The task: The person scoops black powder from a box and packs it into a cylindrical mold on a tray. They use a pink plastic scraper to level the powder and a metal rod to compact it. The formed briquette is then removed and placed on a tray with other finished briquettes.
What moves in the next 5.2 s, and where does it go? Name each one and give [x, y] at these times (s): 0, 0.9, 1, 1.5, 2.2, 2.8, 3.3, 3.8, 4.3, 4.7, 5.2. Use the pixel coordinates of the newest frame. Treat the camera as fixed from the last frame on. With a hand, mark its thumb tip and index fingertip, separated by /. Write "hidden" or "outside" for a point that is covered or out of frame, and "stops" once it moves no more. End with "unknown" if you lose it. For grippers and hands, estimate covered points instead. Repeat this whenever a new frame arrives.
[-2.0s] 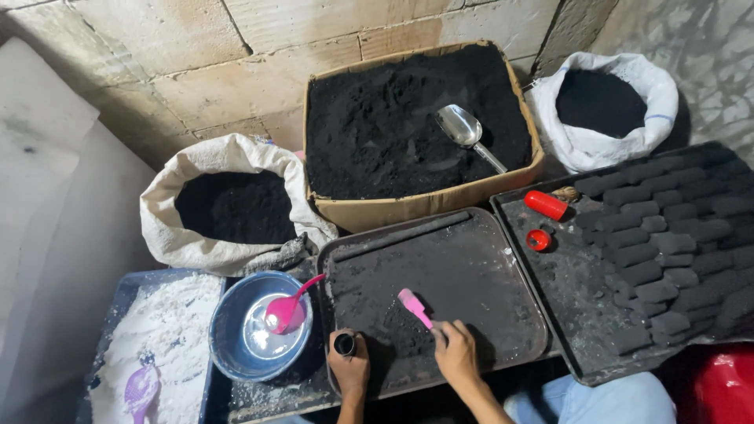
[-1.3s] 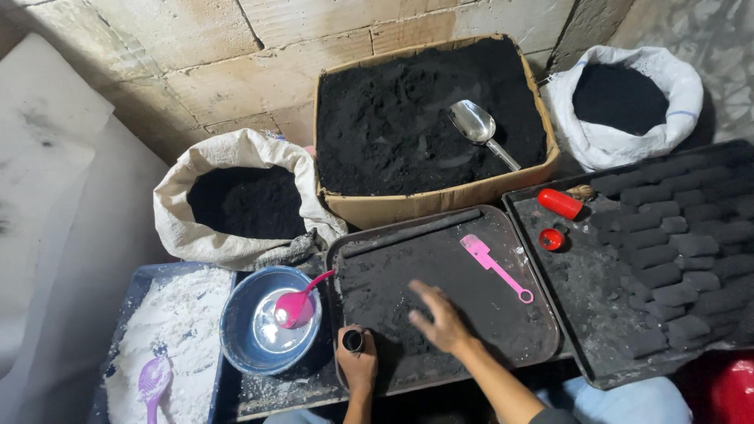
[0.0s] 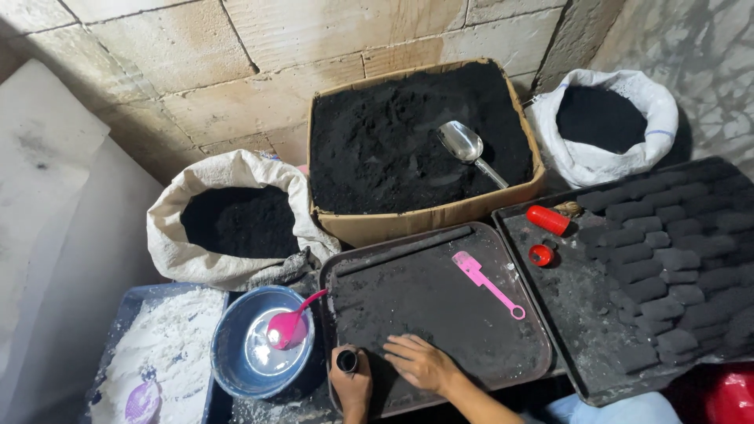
right hand: [396, 365]/[386, 358] [394, 362]/[392, 355] [394, 365]/[396, 357] [393, 364]/[400, 358] [393, 362]/[409, 366] [393, 357]/[407, 348] [394, 352]/[391, 328] [395, 371]/[392, 326] [408, 356]/[392, 334] [410, 357]/[393, 334] [395, 357]/[398, 324]

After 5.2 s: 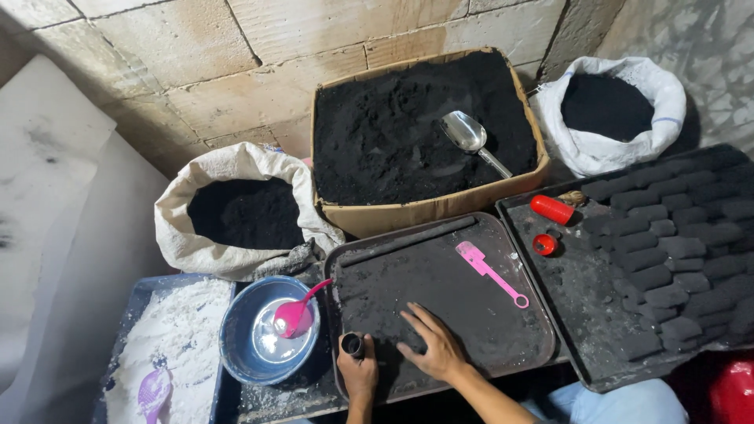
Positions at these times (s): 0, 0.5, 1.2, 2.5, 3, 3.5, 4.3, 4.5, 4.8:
cylindrical metal mold: [352, 346] [353, 345] [353, 346] [354, 347] [355, 349] [355, 350] [358, 349] [365, 346] [373, 339]
left hand: [367, 337]/[361, 338] [367, 335]/[361, 337] [367, 336]/[362, 339] [366, 337]/[358, 340] [369, 338]/[361, 341] [368, 339]/[362, 341] [371, 337]/[365, 337] [378, 334]/[372, 335] [385, 326]/[381, 329]
right hand: [399, 345]/[401, 313] [398, 354]/[388, 326] [376, 332]/[394, 298] [406, 345]/[392, 328] [409, 346]/[396, 328] [403, 353]/[397, 326] [406, 349]/[410, 345] [409, 352]/[417, 351] [409, 353]/[423, 358]

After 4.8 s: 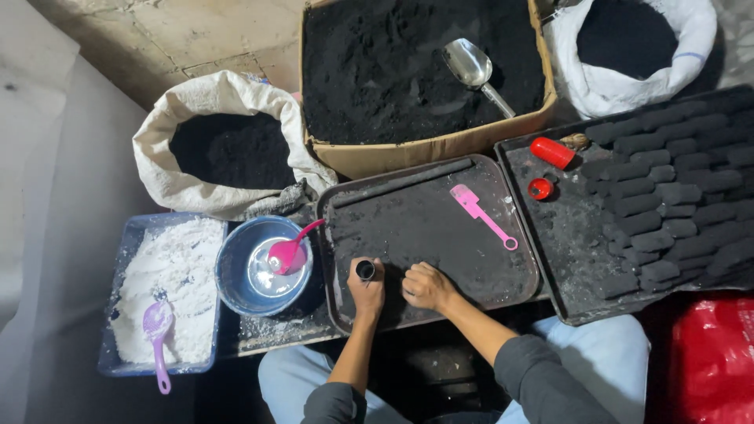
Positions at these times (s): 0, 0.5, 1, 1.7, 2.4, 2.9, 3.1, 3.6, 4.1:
cylindrical metal mold: [365, 272] [368, 267] [367, 265] [382, 260] [377, 261] [384, 259] stops
left hand: [377, 261]/[374, 264] [379, 252]/[377, 261] [378, 252]/[375, 262] [394, 247]/[392, 255] [394, 249]/[391, 253] [395, 252]/[390, 258] [394, 248]/[393, 255] [393, 248]/[392, 255] [401, 251]/[389, 248]
right hand: [400, 286]/[413, 290] [411, 235]/[410, 258] [412, 218]/[411, 247] [436, 203]/[431, 231] [359, 231]/[366, 260] [393, 247]/[388, 227] [417, 275]/[413, 243] [413, 280]/[399, 260] [392, 274]/[393, 249]

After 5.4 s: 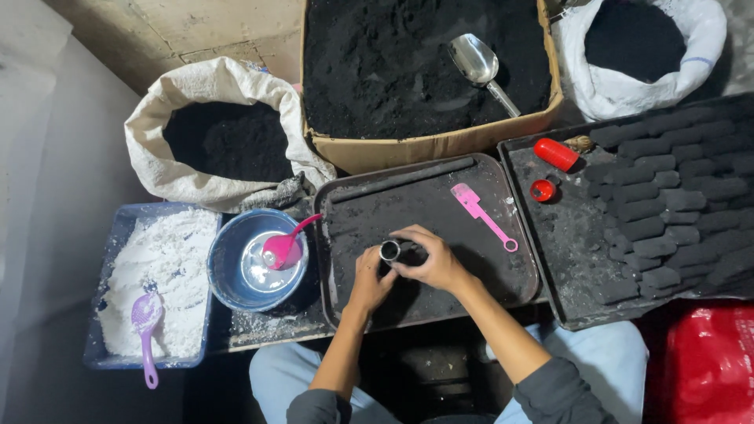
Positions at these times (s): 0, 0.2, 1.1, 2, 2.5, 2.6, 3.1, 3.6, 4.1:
cylindrical metal mold: [389, 254] [353, 258] [342, 283] [340, 287] [332, 293] [330, 296] [324, 299] stops
left hand: [397, 271]/[392, 256] [374, 266]/[368, 252] [364, 277]/[349, 265] [356, 283]/[343, 271] [348, 283]/[334, 273] [348, 281]/[331, 275] [341, 283]/[325, 278] stops
right hand: [394, 267]/[393, 234] [416, 264]/[419, 233] [377, 271]/[368, 259] [401, 260]/[400, 241] [383, 289]/[369, 257] [366, 294]/[352, 262] [351, 272]/[355, 244] [344, 276]/[340, 251] [341, 286]/[324, 252]

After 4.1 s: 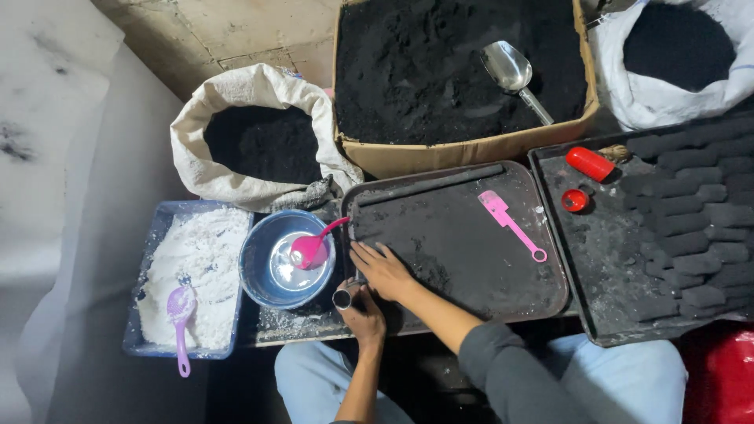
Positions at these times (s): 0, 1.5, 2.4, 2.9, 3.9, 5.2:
right hand: [366, 287]/[350, 253] [397, 291]/[404, 283] [415, 290]/[426, 250] [397, 272]/[393, 263] [384, 283]/[403, 285] [433, 256]/[433, 236]

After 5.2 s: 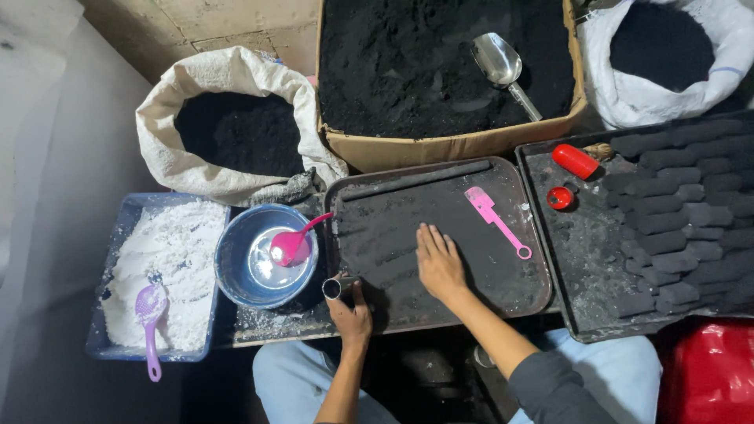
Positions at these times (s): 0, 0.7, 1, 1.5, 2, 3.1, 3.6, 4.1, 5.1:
cylindrical metal mold: [337, 291] [336, 291] [337, 291] [338, 289] [338, 289] [396, 262] stops
left hand: [355, 282]/[341, 275] [355, 282]/[341, 277] [355, 282]/[342, 278] [357, 281]/[343, 275] [358, 283]/[343, 275] [407, 255]/[403, 250] stops
right hand: [418, 253]/[419, 233] [391, 276]/[397, 243] [382, 280]/[382, 250] [413, 286]/[438, 241] [424, 252]/[428, 223] [422, 253]/[417, 241] [426, 256]/[424, 255] [432, 261]/[436, 266] [457, 214]/[456, 241]

